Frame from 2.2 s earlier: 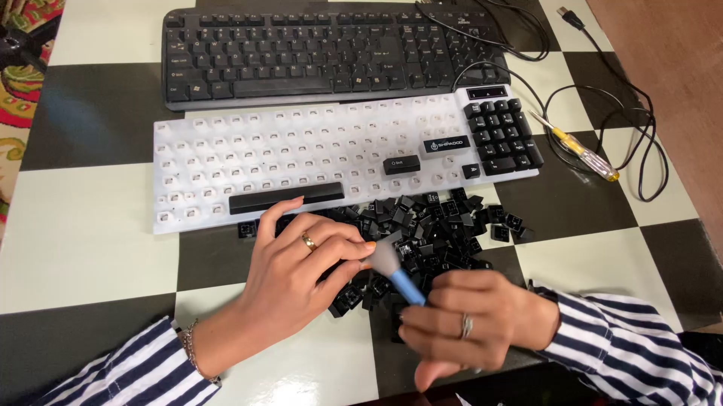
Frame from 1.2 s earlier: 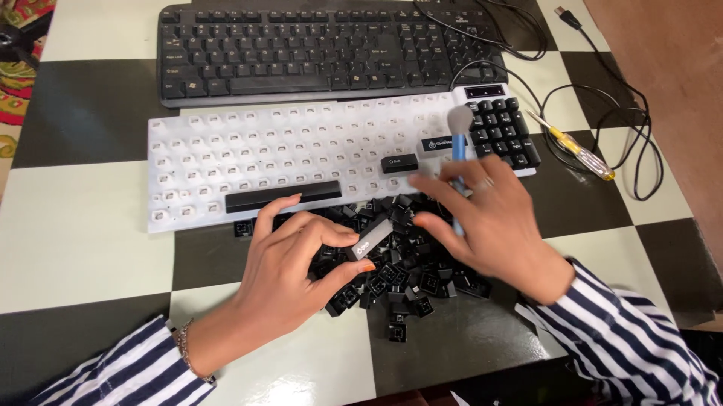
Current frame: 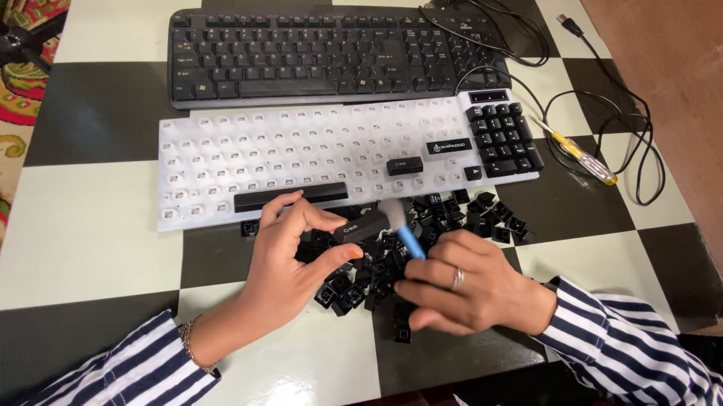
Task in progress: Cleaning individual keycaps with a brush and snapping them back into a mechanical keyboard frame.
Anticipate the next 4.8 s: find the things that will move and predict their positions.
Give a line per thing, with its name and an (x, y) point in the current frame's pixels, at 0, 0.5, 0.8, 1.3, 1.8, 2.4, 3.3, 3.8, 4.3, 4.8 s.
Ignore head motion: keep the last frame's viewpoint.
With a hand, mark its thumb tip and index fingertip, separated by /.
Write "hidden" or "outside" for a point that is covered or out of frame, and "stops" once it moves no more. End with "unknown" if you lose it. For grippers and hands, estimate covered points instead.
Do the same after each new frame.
blue-handled brush: (418, 253) (408, 279) (417, 275) (426, 269) (420, 277) (410, 285) (406, 287) (438, 307) (446, 253) (491, 173)
long black Shift keycap: (361, 227) (367, 227) (373, 226) (372, 225) (374, 227) (371, 229) (370, 229) (374, 251) (220, 216) (221, 224)
left hand: (357, 254)/(333, 230) (359, 253)/(342, 230) (357, 248)/(347, 226) (359, 249)/(352, 223) (356, 246)/(353, 221) (351, 241)/(357, 223) (350, 243)/(362, 222) (360, 262)/(366, 236) (202, 228)/(203, 202) (207, 235)/(203, 209)
right hand: (405, 317)/(402, 281) (399, 338)/(392, 301) (402, 338)/(399, 300) (406, 323)/(407, 294) (400, 330)/(401, 302) (399, 340)/(394, 308) (396, 348)/(393, 313) (439, 391)/(425, 337) (380, 278)/(392, 262) (416, 171)/(414, 151)

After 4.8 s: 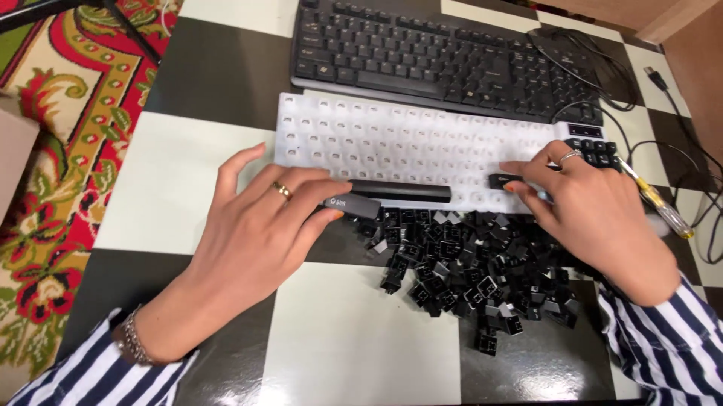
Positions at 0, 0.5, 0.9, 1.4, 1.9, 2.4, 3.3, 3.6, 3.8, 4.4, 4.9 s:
blue-handled brush: (599, 209) hidden hidden hidden hidden (577, 210) (574, 214) (575, 210) (581, 210) hidden hidden
long black Shift keycap: (351, 205) (435, 208) (503, 172) (503, 177) (501, 174) (497, 148) (489, 152) (495, 146) (496, 145) (446, 174) (233, 115)
shorter black Shift keycap: (505, 180) (505, 180) (505, 180) (503, 180) (501, 179) (498, 179) (492, 179) (495, 173) (501, 173) (519, 175) (347, 191)
left hand: (336, 214)/(338, 188) (419, 218)/(423, 195) (498, 177)/(497, 162) (494, 185)/(494, 168) (493, 182)/(495, 166) (467, 168)/(488, 166) (487, 185)/(470, 169) (490, 177)/(477, 165) (491, 181)/(480, 165) (444, 192)/(417, 190) (234, 123)/(241, 99)
right hand: (515, 191)/(514, 171) (519, 187)/(508, 177) (512, 184)/(514, 175) (515, 191)/(512, 176) (515, 193)/(505, 175) (503, 191)/(508, 176) (500, 188)/(515, 171) (501, 186)/(516, 170) (508, 185)/(518, 170) (532, 186)/(540, 165) (364, 201)/(368, 180)

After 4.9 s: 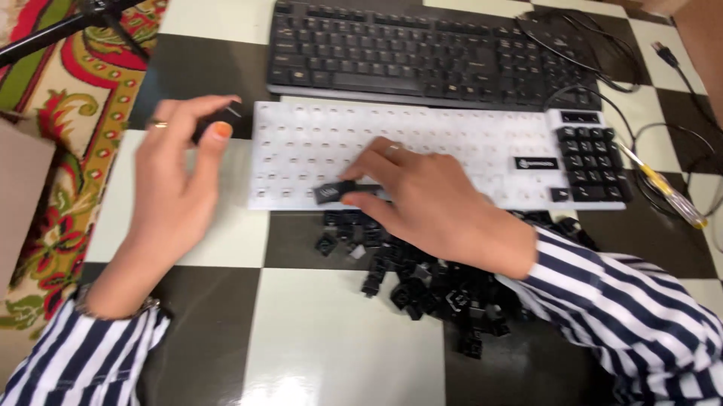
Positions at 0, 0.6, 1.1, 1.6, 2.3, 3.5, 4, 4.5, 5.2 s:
blue-handled brush: hidden hidden hidden (489, 165) hidden (563, 191) hidden hidden hidden
long black Shift keycap: (217, 122) (226, 164) (232, 169) (291, 164) (507, 169) (500, 171) (496, 178) stops
shorter black Shift keycap: (336, 192) (273, 168) (272, 172) (286, 170) (308, 166) stops
left hand: (219, 130)/(224, 105) (257, 168)/(258, 158) (261, 176)/(255, 166) (290, 178)/(293, 147) (502, 186)/(525, 137) (476, 174)/(487, 172) (455, 166)/(481, 161) (482, 189)/(483, 177) (475, 177)/(471, 164)
right hand: (353, 201)/(358, 179) (283, 178)/(285, 166) (292, 177)/(297, 163) (422, 168)/(414, 152) (522, 184)/(524, 173) (514, 183)/(512, 168) (555, 193)/(522, 168) (525, 187)/(513, 175) (513, 179)/(512, 169)

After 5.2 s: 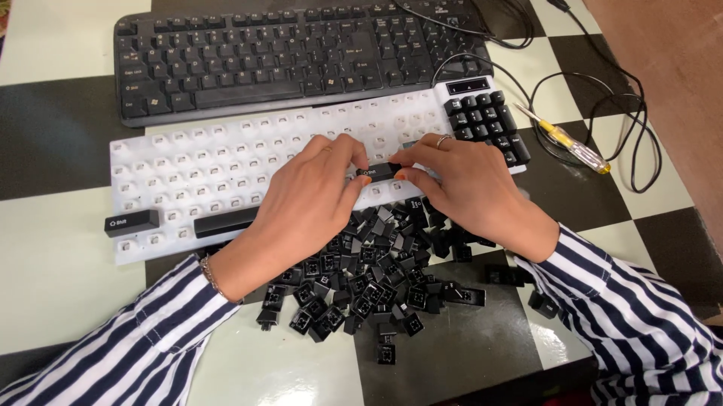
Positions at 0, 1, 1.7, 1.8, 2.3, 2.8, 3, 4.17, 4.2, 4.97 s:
left hand: (361, 181)/(354, 168) (366, 185)/(354, 167) (367, 180)/(356, 166) (367, 180)/(355, 167) (371, 183)/(355, 167) (372, 177)/(363, 164) (365, 174)/(362, 164) (362, 159)/(355, 168) (362, 158)/(355, 167) (368, 170)/(367, 162)

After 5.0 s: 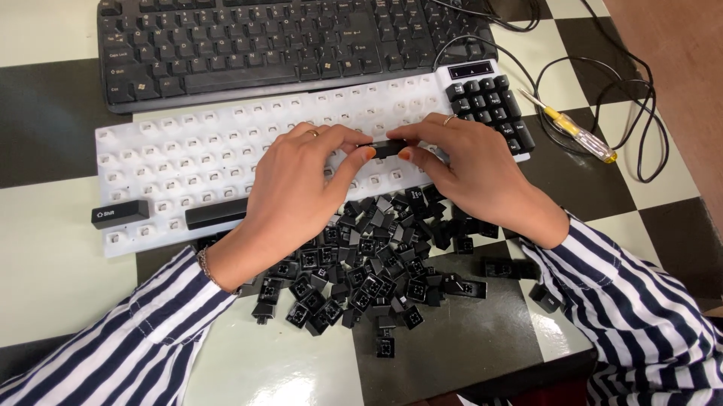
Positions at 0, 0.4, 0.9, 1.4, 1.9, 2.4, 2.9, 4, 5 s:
blue-handled brush: hidden hidden hidden hidden hidden hidden hidden (537, 234) (487, 245)
black Enter keycap: hidden hidden hidden hidden hidden hidden hidden (458, 245) (411, 274)
left hand: (366, 155)/(364, 146) (364, 153)/(362, 148) (362, 158)/(361, 151) (363, 163)/(358, 149) (364, 165)/(359, 156) (347, 172)/(358, 165) (346, 172)/(361, 163) (396, 328)/(384, 271) (392, 317)/(386, 255)
right hand: (408, 153)/(394, 134) (407, 154)/(396, 141) (401, 157)/(392, 144) (400, 158)/(394, 143) (412, 155)/(395, 144) (425, 160)/(399, 155) (430, 158)/(406, 154) (462, 268)/(445, 241) (425, 275)/(409, 270)

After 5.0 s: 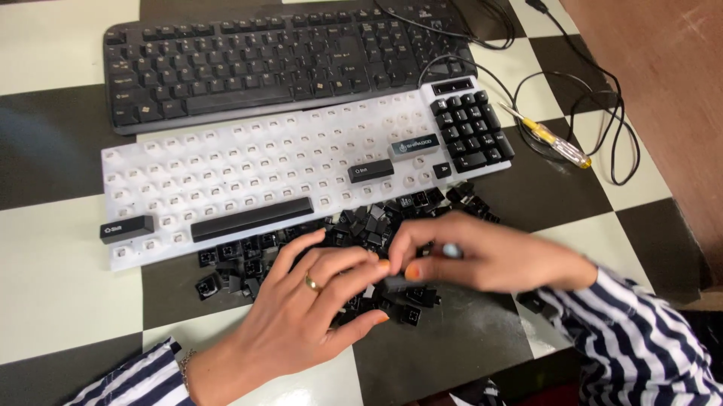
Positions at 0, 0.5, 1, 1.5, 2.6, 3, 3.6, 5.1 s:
blue-handled brush: (469, 248) (478, 247) (402, 323) (440, 303) (440, 328) (416, 355) (440, 354) (434, 355)
black Enter keycap: (400, 279) (383, 292) (381, 279) (374, 276) (378, 290) (386, 297) (379, 292) hidden
left hand: (383, 320)/(375, 261) (374, 309)/(370, 284) (357, 298)/(367, 269) (365, 292)/(358, 270) (358, 303)/(365, 295) (354, 304)/(367, 288) (354, 305)/(371, 278) (353, 304)/(372, 290)
right hand: (413, 279)/(399, 275) (421, 252)/(397, 248) (412, 351)/(413, 341) (426, 392)/(449, 323) (406, 395)/(437, 343) outside/(393, 369) outside/(427, 345) (386, 386)/(403, 340)

